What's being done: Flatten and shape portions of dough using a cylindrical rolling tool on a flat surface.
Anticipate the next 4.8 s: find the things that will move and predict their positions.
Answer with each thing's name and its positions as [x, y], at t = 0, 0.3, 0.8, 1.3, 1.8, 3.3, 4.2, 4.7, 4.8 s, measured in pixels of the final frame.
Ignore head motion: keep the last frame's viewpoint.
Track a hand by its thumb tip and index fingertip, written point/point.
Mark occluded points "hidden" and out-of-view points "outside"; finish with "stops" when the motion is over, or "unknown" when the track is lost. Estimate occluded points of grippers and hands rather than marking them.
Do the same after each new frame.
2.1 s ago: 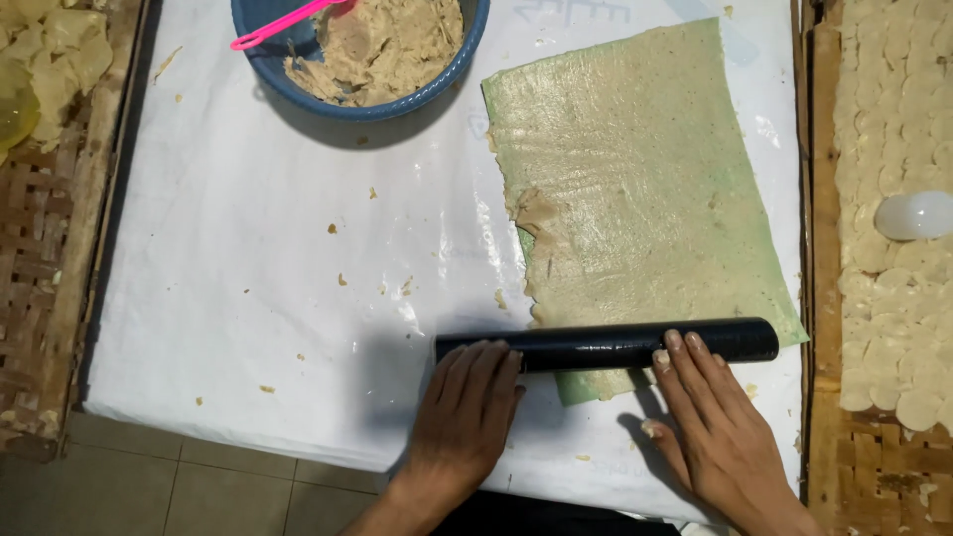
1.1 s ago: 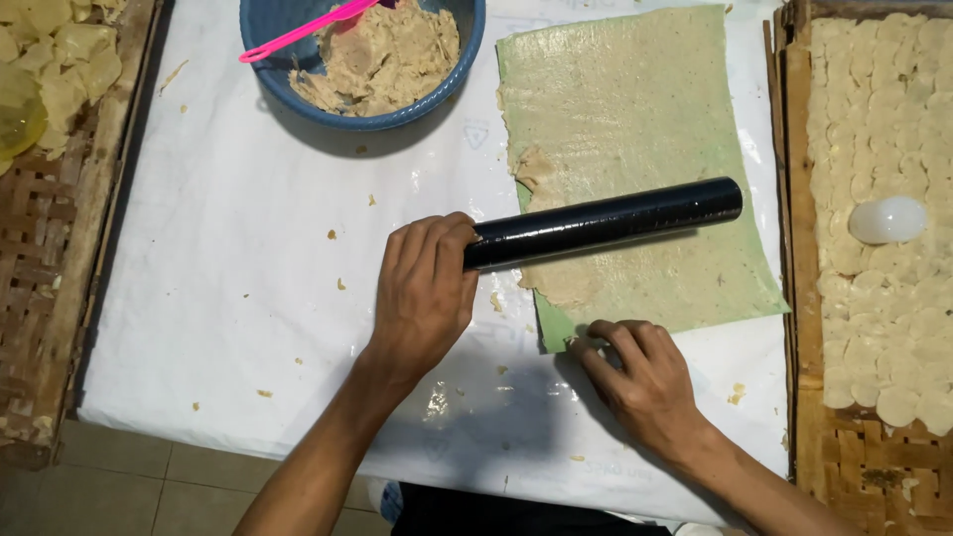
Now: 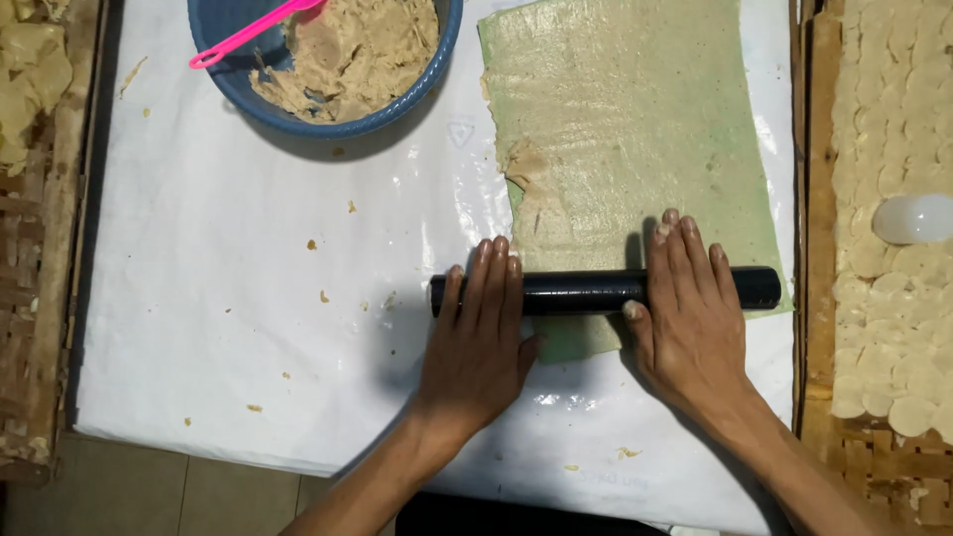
black rolling pin: [605, 292] [615, 325] [618, 395] [621, 289] [620, 303] [637, 409] stops
small dough scrap: hidden hidden hidden hidden hidden [614, 410] [591, 414] [575, 322] [566, 312]
left hand: [547, 332]/[516, 257] [541, 405]/[524, 339] [534, 402]/[528, 358] [553, 311]/[528, 268] [567, 332]/[522, 254] [545, 432]/[536, 406] stops
right hand: [628, 298]/[653, 228] [638, 386]/[665, 313] [661, 424]/[676, 369] [655, 240]/[664, 202] [642, 300]/[664, 228] [684, 450]/[665, 419] [636, 461]/[602, 396] [604, 341]/[576, 296] [582, 327]/[565, 294]

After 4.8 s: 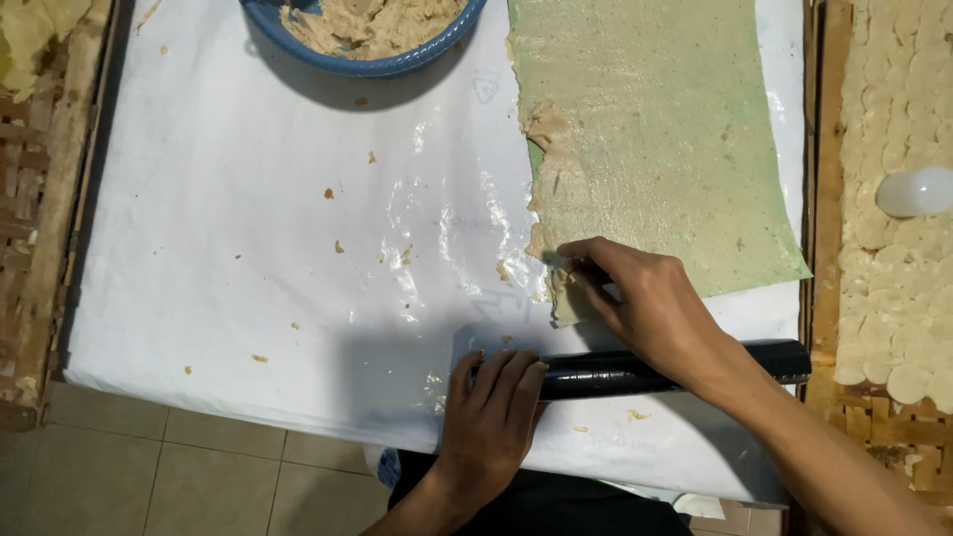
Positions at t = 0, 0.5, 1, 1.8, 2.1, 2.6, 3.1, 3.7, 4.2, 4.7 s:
black rolling pin: [634, 372] [642, 371] [603, 287] [601, 282] [609, 286] [552, 212] [604, 210] [540, 233] [518, 190] [579, 210]
left hand: [546, 395]/[541, 363] [546, 393]/[540, 358] [531, 329]/[503, 267] [518, 332]/[523, 284] [544, 353]/[531, 307] [507, 287]/[463, 226] [554, 326]/[515, 278] [516, 336]/[454, 284] [474, 315]/[435, 263] [535, 283]/[484, 190]
right hand: [581, 286]/[566, 254] [612, 302]/[576, 245] [606, 284]/[605, 218] [638, 278]/[635, 200] [620, 308]/[629, 232] [514, 126]/[528, 39] [680, 153]/[678, 69] [455, 196]/[466, 97] [649, 91]/[587, 29] [573, 167]/[592, 87]

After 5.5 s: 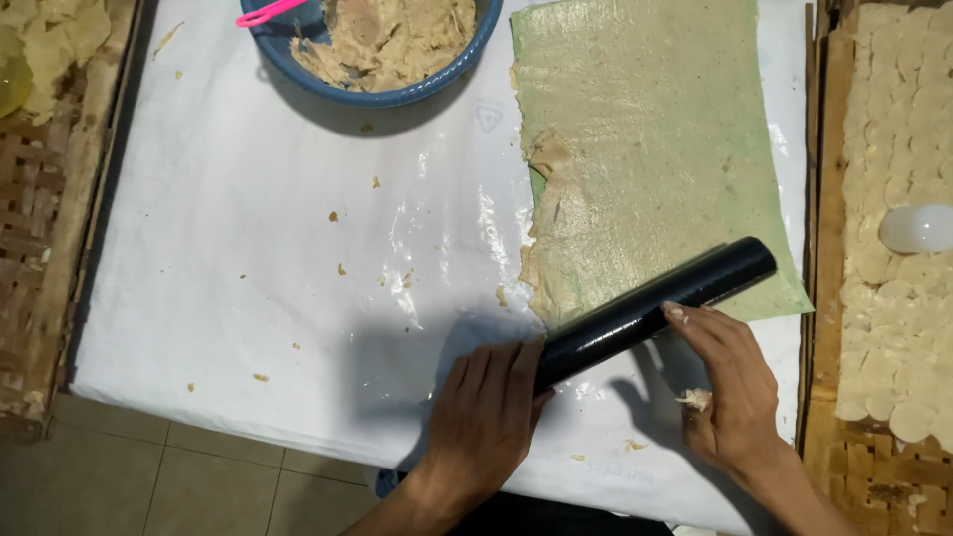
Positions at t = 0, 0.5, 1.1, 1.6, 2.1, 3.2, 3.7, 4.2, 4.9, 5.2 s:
black rolling pin: [625, 320] [386, 204] [391, 197] [397, 196] [403, 196] [585, 230] [606, 302] [616, 327] [599, 297] [616, 339]
left hand: [554, 385]/[537, 339] [411, 346]/[378, 305] [415, 343]/[384, 301] [417, 344]/[386, 302] [417, 339]/[391, 299] [530, 266]/[507, 193] [558, 421]/[526, 343] [534, 364]/[534, 319] [575, 368]/[528, 285] [548, 405]/[548, 364]
right hand: [684, 373]/[676, 320] [518, 277]/[527, 269] [595, 269]/[597, 244] [526, 338]/[530, 320] [571, 276]/[582, 262] [602, 171]/[616, 117] [632, 353]/[654, 272] [687, 366]/[679, 300] [617, 301]/[641, 223] [651, 398]/[671, 328]

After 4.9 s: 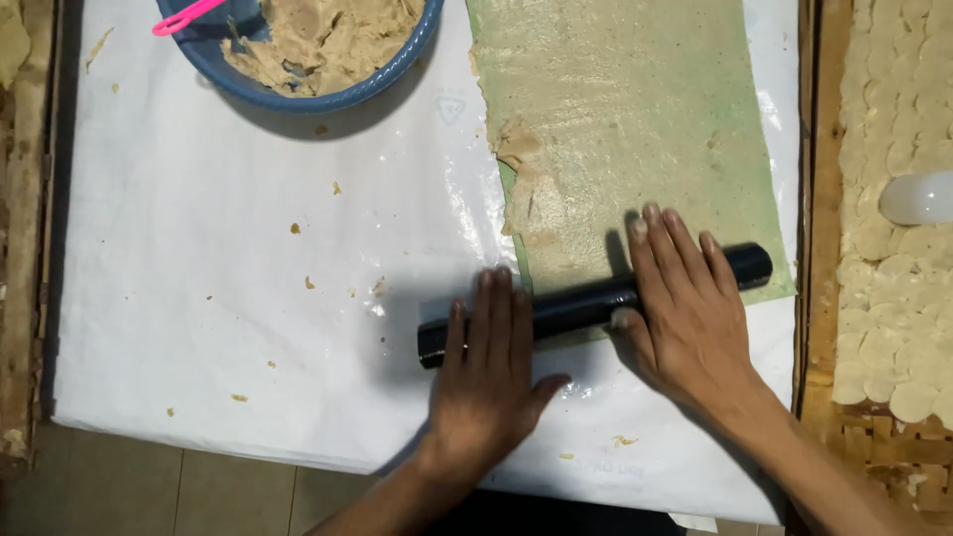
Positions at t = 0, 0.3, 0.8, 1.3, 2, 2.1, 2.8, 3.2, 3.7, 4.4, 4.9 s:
black rolling pin: [596, 304] [615, 347] [616, 305] [517, 271] [592, 329] [585, 329] [480, 275] [567, 320] [479, 274] [553, 256] [488, 248]
left hand: [573, 377]/[521, 293] [544, 418]/[543, 377] [563, 406]/[528, 366] [512, 371]/[452, 319] [556, 431]/[521, 373] [554, 433]/[521, 378] [459, 377]/[421, 319] [533, 414]/[501, 360] [453, 361]/[408, 312] [520, 344]/[485, 294] [485, 345]/[431, 292]
right hand: [615, 307]/[639, 224] [654, 406]/[674, 333] [631, 340]/[629, 279] [462, 250]/[443, 180] [605, 304]/[583, 232] [588, 309]/[566, 243] [512, 122]/[426, 101] [566, 293]/[549, 228] [389, 193]/[368, 131] [592, 229]/[587, 156] [435, 233]/[415, 186]

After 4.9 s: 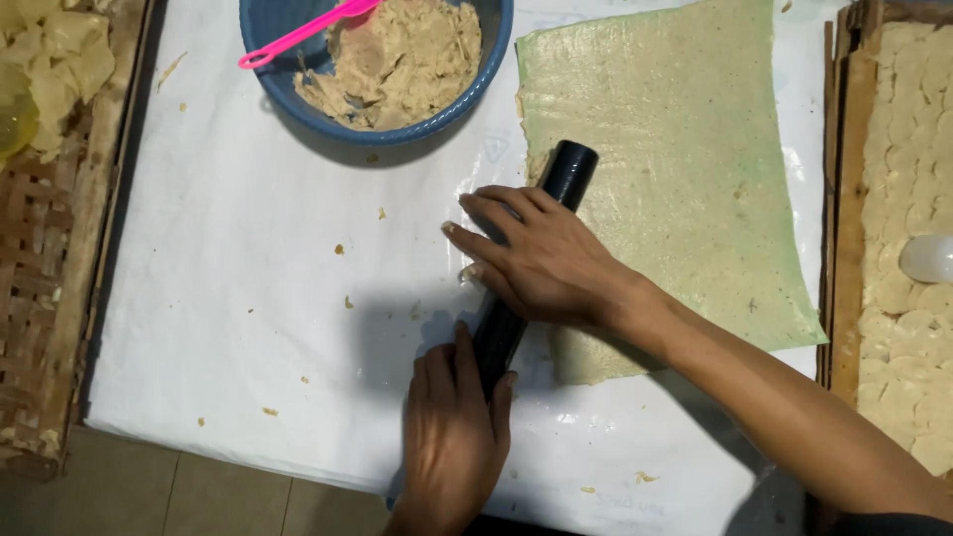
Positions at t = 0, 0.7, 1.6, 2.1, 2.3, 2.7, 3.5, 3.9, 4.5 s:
black rolling pin: [518, 286] [510, 275] [479, 264] [544, 283] [546, 286] [463, 254] [499, 235] [459, 235] [573, 319]
left hand: [511, 379]/[462, 326] [500, 375]/[466, 341] [485, 374]/[418, 323] [525, 392]/[491, 340] [527, 389]/[492, 342] [462, 362]/[391, 315] [500, 351]/[459, 312] [471, 347]/[415, 297] [551, 427]/[514, 374]
right hand: [470, 270]/[452, 225] [456, 299]/[443, 256] [368, 292]/[341, 210] [508, 354]/[482, 277] [515, 311]/[475, 258] [343, 260]/[311, 196] [449, 254]/[415, 217] [393, 290]/[361, 235] [554, 335]/[503, 277]

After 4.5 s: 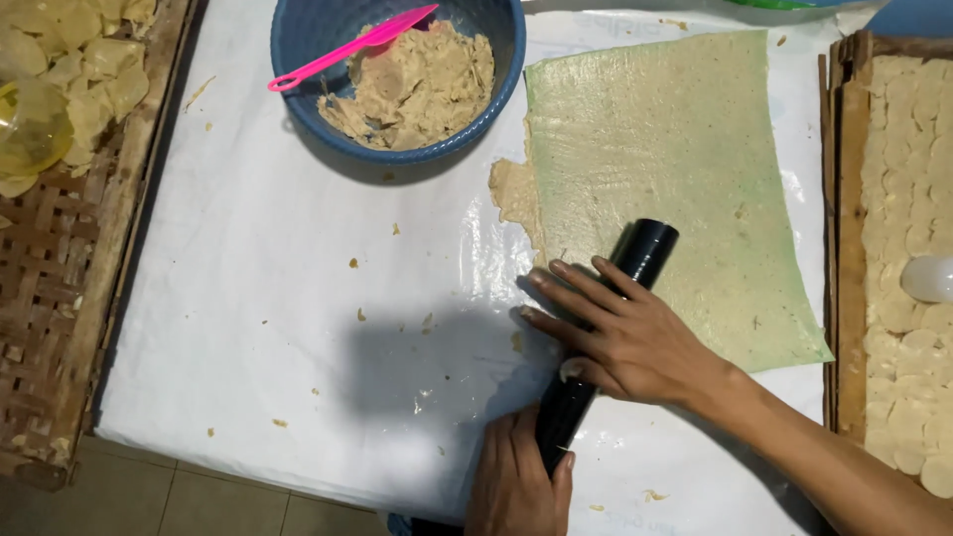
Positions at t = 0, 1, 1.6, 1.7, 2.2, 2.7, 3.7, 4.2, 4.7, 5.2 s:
black rolling pin: [596, 351] [555, 242] [502, 230] [513, 229] [375, 269] [347, 275] [358, 262] [362, 276] [366, 276] [373, 276]
left hand: [573, 461]/[535, 406] [552, 331]/[531, 303] [495, 332]/[477, 323] [499, 329]/[480, 309] [403, 405]/[397, 360] [397, 404]/[386, 362] [405, 409]/[393, 367] [406, 405]/[395, 362] stops
right hand: [578, 368]/[528, 310] [515, 275]/[489, 235] [450, 307]/[437, 275] [535, 305]/[512, 272] [594, 418]/[598, 378] [579, 402]/[574, 379] [569, 398]/[563, 353] [547, 327]/[558, 280] [553, 294]/[555, 247] [554, 269]/[546, 227]

